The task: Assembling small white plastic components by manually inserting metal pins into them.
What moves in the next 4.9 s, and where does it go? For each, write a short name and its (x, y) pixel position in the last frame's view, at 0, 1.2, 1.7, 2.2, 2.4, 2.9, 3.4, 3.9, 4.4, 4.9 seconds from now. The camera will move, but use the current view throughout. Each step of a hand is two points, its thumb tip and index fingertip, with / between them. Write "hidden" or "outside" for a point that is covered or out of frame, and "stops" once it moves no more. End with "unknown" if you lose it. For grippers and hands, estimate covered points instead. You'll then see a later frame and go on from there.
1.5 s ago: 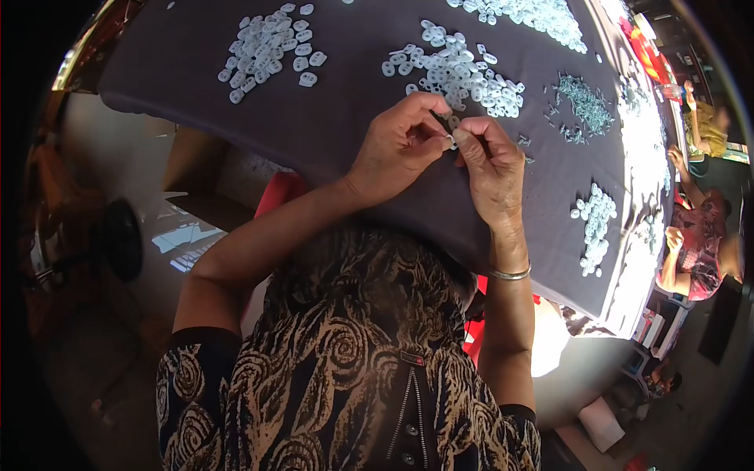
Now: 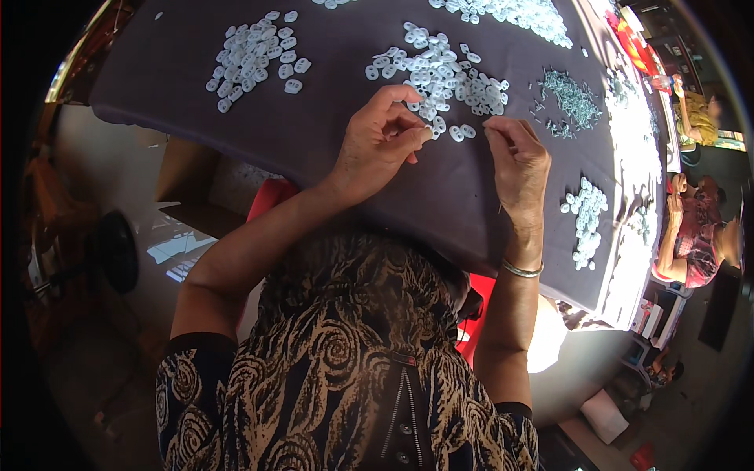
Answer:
small white plastic insert: (429, 130) (437, 135) (437, 137) (437, 138) (436, 138) (434, 139) (440, 141) hidden hidden hidden
white oval plastic shell: hidden (461, 123) (449, 125) (446, 127) (445, 128) (438, 133) (443, 143) (439, 154) (436, 162) (428, 151)
left hand: (429, 134)/(422, 100) (435, 139)/(427, 108) (436, 141)/(430, 110) (436, 144)/(431, 112) (436, 144)/(432, 112) (433, 142)/(433, 107) (435, 140)/(438, 124) (438, 146)/(441, 121) (431, 153)/(455, 131) (420, 138)/(440, 122)
right hand: (495, 130)/(493, 123) (467, 127)/(468, 116) (459, 126)/(458, 117) unknown

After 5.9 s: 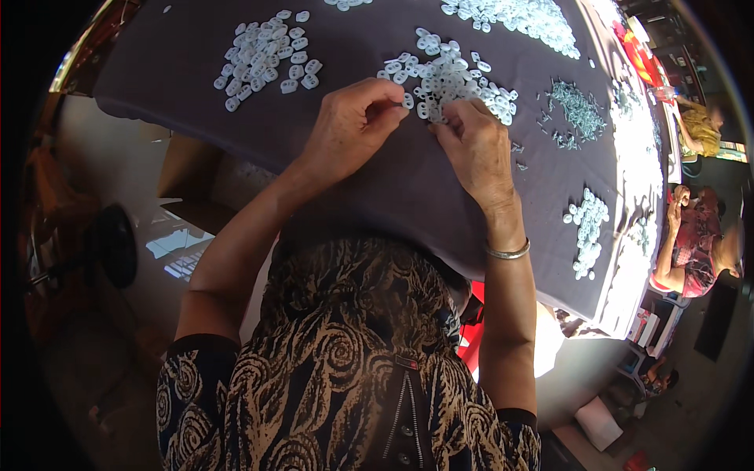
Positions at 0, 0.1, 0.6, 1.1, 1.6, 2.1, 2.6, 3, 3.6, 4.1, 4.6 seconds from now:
small white plastic insert: (408, 102) (411, 106) (445, 139) (453, 161) (432, 154) (437, 161) (441, 160) (446, 161) (445, 163) (449, 154) (448, 156)
small metal pin: hidden hidden hidden hidden hidden hidden hidden (520, 153) (526, 142) (450, 142) (446, 146)
left hand: (400, 110)/(398, 101) (406, 116)/(404, 107) (441, 147)/(445, 118) (448, 161)/(453, 148) (428, 159)/(438, 136) (431, 159)/(436, 138) (437, 160)/(439, 145) (441, 162)/(443, 146) (441, 164)/(445, 148) (442, 156)/(445, 134) (443, 157)/(448, 132)
right hand: (444, 126)/(450, 115) (444, 127)/(449, 116) (454, 143)/(449, 135) (461, 158)/(455, 153) (434, 151)/(440, 160) (516, 143)/(516, 142) (525, 148)/(527, 145) (529, 154)/(529, 149) (534, 144)/(533, 136) (464, 139)/(460, 137) (453, 141)/(449, 148)

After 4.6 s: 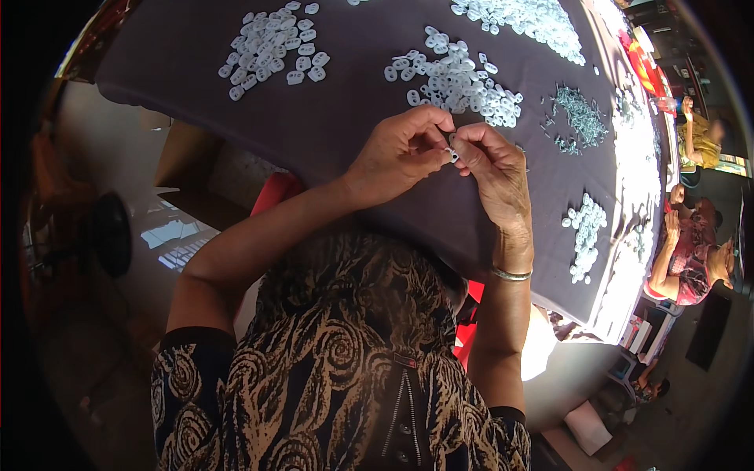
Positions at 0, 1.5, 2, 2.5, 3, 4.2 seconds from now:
left hand: (447, 156)/(453, 131) (444, 154)/(443, 125) (441, 154)/(447, 122) (442, 154)/(441, 123) (441, 149)/(436, 119) (442, 152)/(444, 122)
right hand: (459, 141)/(454, 147) (476, 135)/(457, 143) (457, 141)/(447, 144) (451, 143)/(451, 146) (455, 137)/(451, 144) (467, 152)/(467, 148)

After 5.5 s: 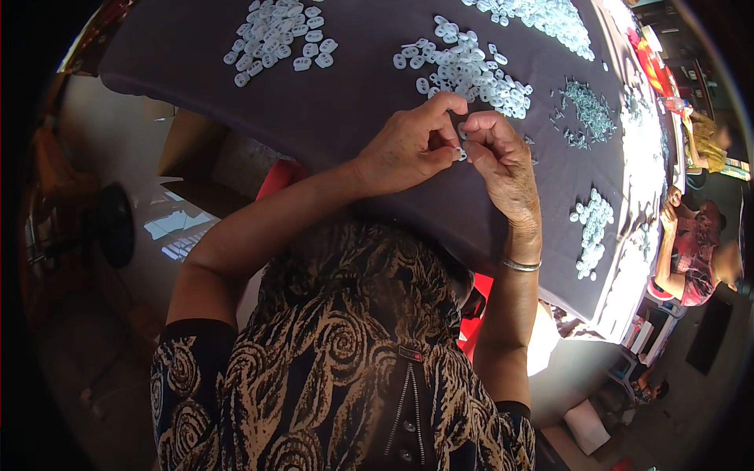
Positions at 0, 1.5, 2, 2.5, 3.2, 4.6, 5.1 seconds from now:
small white plastic insert: (461, 154) (460, 158) (461, 152) (460, 149) (456, 142) (447, 126) (445, 126)
left hand: (452, 152)/(464, 111) (451, 168)/(450, 155) (453, 150)/(460, 111) (452, 148)/(460, 108) (453, 144)/(453, 111) (440, 126)/(437, 93) (439, 126)/(437, 93)
right hand: (471, 146)/(467, 129) (481, 148)/(466, 146) (494, 132)/(472, 132) (468, 138)/(464, 144) (460, 134)/(467, 139) (509, 128)/(505, 127) (472, 146)/(473, 139)

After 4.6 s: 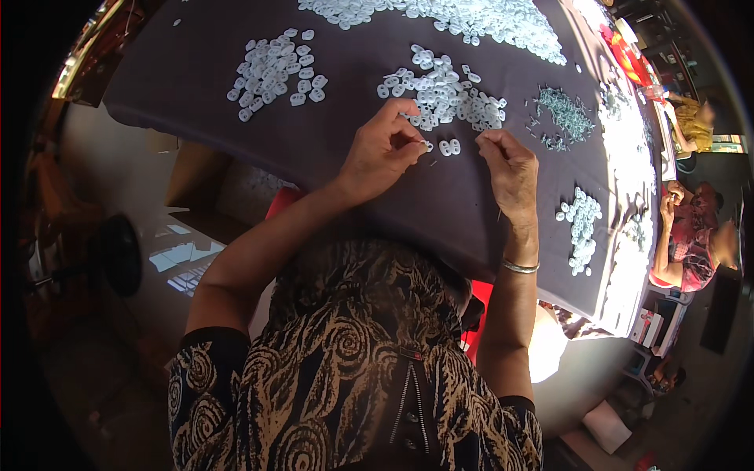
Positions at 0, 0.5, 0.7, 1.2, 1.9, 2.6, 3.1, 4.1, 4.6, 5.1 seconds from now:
small white plastic insert: (428, 146) (426, 147) (429, 144) (426, 145) (435, 155) (445, 175) (444, 170) (444, 176) (443, 170) (438, 162)
small metal pin: (432, 162) (432, 162) (434, 164) (450, 154) hidden hidden (450, 162) (445, 166) (443, 160) hidden
left hand: (422, 146)/(417, 117) (421, 147)/(416, 117) (423, 145)/(418, 115) (419, 149)/(414, 119) (431, 158)/(430, 133) (436, 177)/(439, 151) (439, 168)/(443, 139) (436, 177)/(441, 148) (436, 168)/(441, 138) (433, 167)/(432, 139)
right hand: (485, 141)/(482, 140) (453, 162)/(453, 155) (442, 165)/(442, 157) (456, 155)/(457, 158) (467, 150)/(463, 148) (463, 164)/(460, 164) (454, 159)/(454, 157) (446, 161)/(451, 168) stops

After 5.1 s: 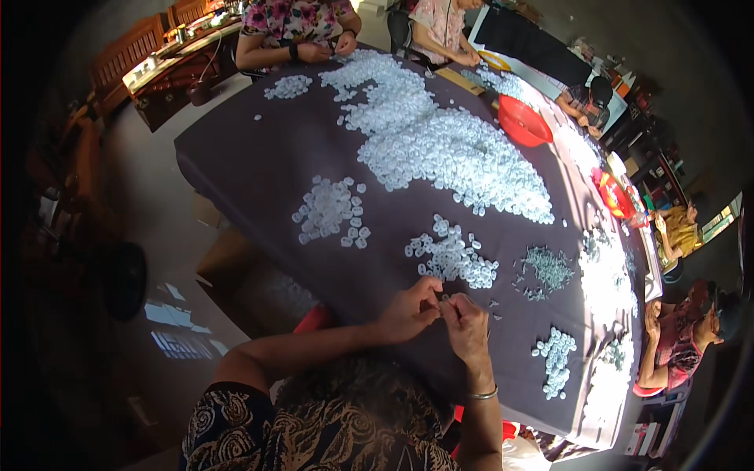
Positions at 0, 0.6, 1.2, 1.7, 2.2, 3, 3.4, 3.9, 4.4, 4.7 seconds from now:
right hand: (444, 304)/(450, 310) (444, 302)/(451, 308) (452, 302)/(451, 313) (473, 288)/(448, 313) (473, 287)/(449, 312) (448, 308)/(445, 311) (442, 306)/(449, 315) (441, 298)/(450, 307) (450, 290)/(449, 310) (449, 289)/(448, 311)

